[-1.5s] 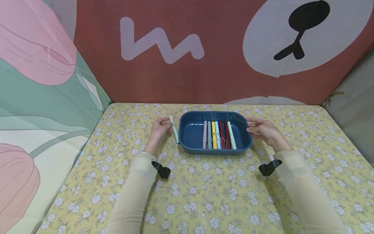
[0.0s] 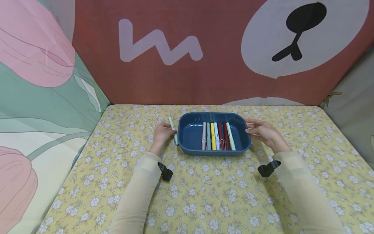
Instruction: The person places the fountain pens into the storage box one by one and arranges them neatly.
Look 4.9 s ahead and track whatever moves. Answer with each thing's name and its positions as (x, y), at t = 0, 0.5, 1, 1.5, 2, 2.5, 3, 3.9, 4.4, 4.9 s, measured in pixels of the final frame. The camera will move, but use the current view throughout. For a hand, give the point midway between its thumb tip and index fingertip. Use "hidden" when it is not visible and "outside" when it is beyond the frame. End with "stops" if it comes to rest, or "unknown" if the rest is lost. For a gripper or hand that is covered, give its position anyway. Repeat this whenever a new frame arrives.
pale green fountain pen: (174, 131) (173, 131) (172, 130) (170, 128) (168, 125) (165, 118) (168, 114) (182, 117) (189, 120) (192, 122)
left hand: (176, 128) (175, 129) (173, 127) (171, 126) (169, 122) (165, 115) (169, 111) (184, 115) (192, 118) (195, 120)

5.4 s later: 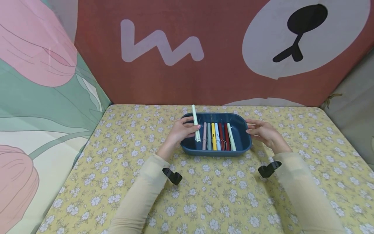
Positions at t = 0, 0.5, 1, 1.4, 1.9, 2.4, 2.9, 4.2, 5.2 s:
pale green fountain pen: (196, 124) (197, 124) (199, 124) (200, 125) (202, 127) (202, 128) (202, 130) (202, 133) (201, 135)
left hand: (199, 121) (200, 121) (201, 122) (203, 124) (205, 126) (205, 127) (204, 129) (203, 133) (203, 135)

